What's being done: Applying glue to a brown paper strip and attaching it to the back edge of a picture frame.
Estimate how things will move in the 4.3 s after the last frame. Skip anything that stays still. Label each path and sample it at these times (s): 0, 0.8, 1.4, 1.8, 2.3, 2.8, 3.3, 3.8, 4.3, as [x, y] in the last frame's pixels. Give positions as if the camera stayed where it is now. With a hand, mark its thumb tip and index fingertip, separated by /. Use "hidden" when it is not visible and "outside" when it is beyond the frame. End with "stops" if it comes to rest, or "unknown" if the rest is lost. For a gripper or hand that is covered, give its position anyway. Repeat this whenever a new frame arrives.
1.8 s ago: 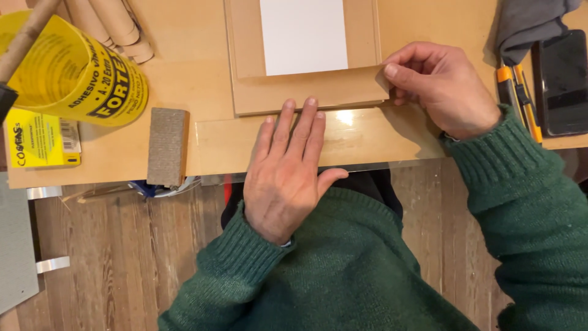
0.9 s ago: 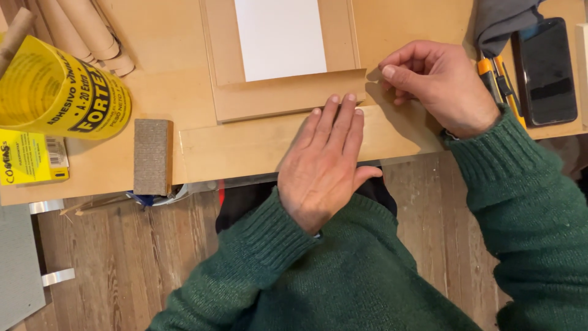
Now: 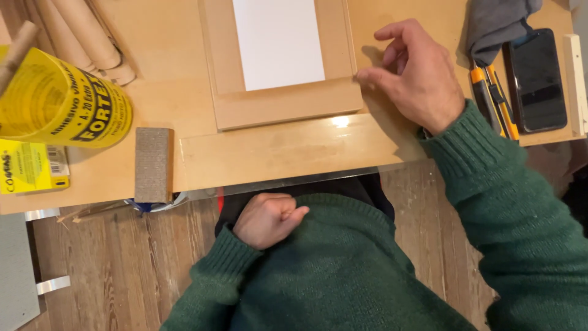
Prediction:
left hand: [308, 216]/[280, 223] [290, 197]/[269, 213] [285, 198]/[275, 208] [285, 199]/[273, 211] [284, 198]/[270, 210] [285, 199]/[277, 205] [288, 197]/[271, 211] stops
right hand: [361, 77]/[384, 37] [350, 111]/[362, 35] [197, 126]/[174, 56] [230, 112]/[238, 101] [263, 126]/[269, 117] [221, 132]/[232, 126] [348, 115]/[353, 108] [352, 118]/[360, 111] [295, 123]/[300, 118]

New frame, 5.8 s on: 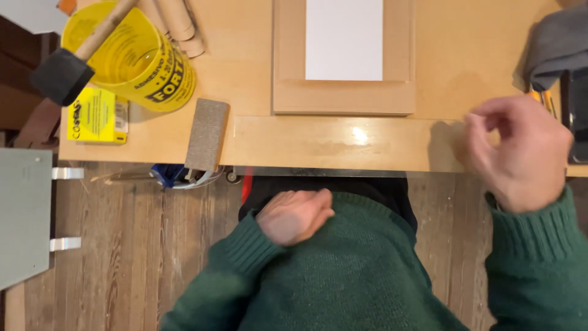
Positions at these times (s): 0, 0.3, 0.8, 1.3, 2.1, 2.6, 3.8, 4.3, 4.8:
left hand: [328, 208]/[315, 205] [275, 118]/[265, 119] [280, 102]/[266, 80] [282, 83]/[259, 54] [280, 77]/[253, 38] [280, 82]/[264, 57] [323, 136]/[320, 117] [346, 139]/[349, 110] [348, 137]/[349, 107]
right hand: [479, 119]/[488, 122] [496, 138]/[530, 133] [505, 140]/[535, 138] [507, 137]/[535, 132] [501, 135]/[532, 132] [501, 134]/[532, 130] [358, 127]/[372, 86] [400, 96]/[427, 65] [399, 85]/[421, 44]

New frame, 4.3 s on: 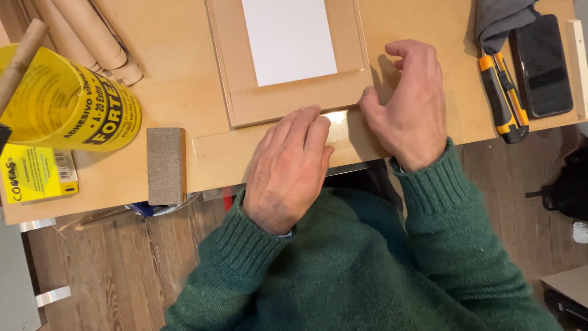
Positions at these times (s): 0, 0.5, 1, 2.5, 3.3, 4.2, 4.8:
gray cloth: [504, 18] [504, 18] [504, 18] [504, 18] [449, 1] [353, 148] [369, 149]
left hand: [327, 150]/[324, 120] [329, 148]/[323, 116] [329, 148]/[324, 115] [282, 156]/[274, 135] [269, 166]/[260, 143] [324, 182]/[320, 119] [347, 200]/[319, 171]
right hand: [372, 89]/[395, 53] [369, 76]/[384, 30] [369, 53]/[391, 2] [374, 79]/[388, 29] [480, 3]/[484, 5] [392, 184]/[391, 75] [381, 155]/[382, 115]

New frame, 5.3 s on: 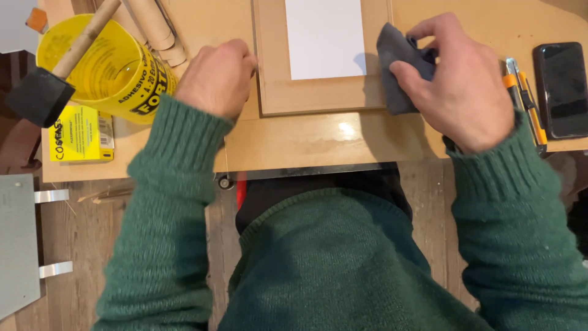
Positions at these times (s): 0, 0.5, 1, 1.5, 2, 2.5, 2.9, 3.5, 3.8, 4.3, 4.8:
gray cloth: [401, 64] [324, 49] [358, 53] [330, 80] [272, 43] [265, 79] [336, 85] [240, 94] [250, 116] [384, 130] [486, 40]
left hand: [251, 56]/[239, 68] [257, 52]/[252, 74] [255, 50]/[250, 71] [258, 51]/[252, 74] [254, 49]/[250, 72] [255, 52]/[251, 75] [252, 52]/[247, 73] [249, 50]/[249, 72] [250, 51]/[246, 73] stops
right hand: [397, 65]/[421, 31] [326, 58]/[337, 35] [349, 74]/[351, 40] [347, 88]/[314, 71] [281, 45]/[269, 26] [273, 74]/[254, 57] [345, 93]/[325, 68] [265, 90]/[231, 71] [273, 106]/[246, 93] [387, 117]/[367, 104] [462, 66]/[491, 52]

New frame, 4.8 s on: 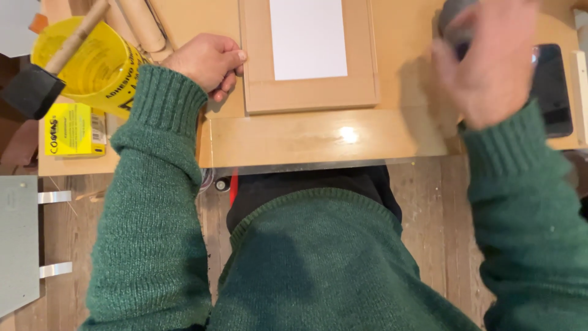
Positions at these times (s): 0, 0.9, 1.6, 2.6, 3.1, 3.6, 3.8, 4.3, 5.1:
gray cloth: [458, 23] [459, 40] stops
right hand: [441, 53]/[466, 37] [379, 46]/[397, 28] [373, 84]/[398, 78] [385, 87]/[411, 88] [379, 103]/[404, 98] [378, 96]/[401, 92] [374, 94]/[397, 91] [374, 100]/[401, 99] [249, 106]/[259, 104]

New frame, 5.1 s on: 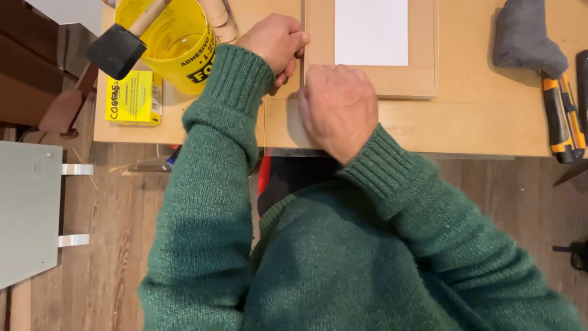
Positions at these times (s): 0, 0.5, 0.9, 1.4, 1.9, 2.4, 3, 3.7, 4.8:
picture frame with brown and white backing: [371, 35] [371, 35] [363, 20] [389, 34] [406, 161] [390, 217] [392, 224] [450, 215] [377, 47]
brown paper strip: [386, 81] [386, 81] [367, 84] [379, 117] [332, 229] [319, 254] [314, 232] hidden outside
left hand: [306, 34]/[298, 55] [281, 12]/[282, 24] outside outside [372, 113]/[359, 65] [373, 169]/[371, 128] [415, 179]/[414, 116] [385, 295]/[391, 242] [331, 27]/[283, 7]
right hand: [307, 90]/[320, 89] [452, 26]/[448, 16] [465, 6]/outside [506, 39]/[478, 21] [481, 293]/[447, 210] [437, 324]/[407, 281] [426, 188]/[440, 166] [501, 242]/[511, 233] [430, 42]/[433, 24]

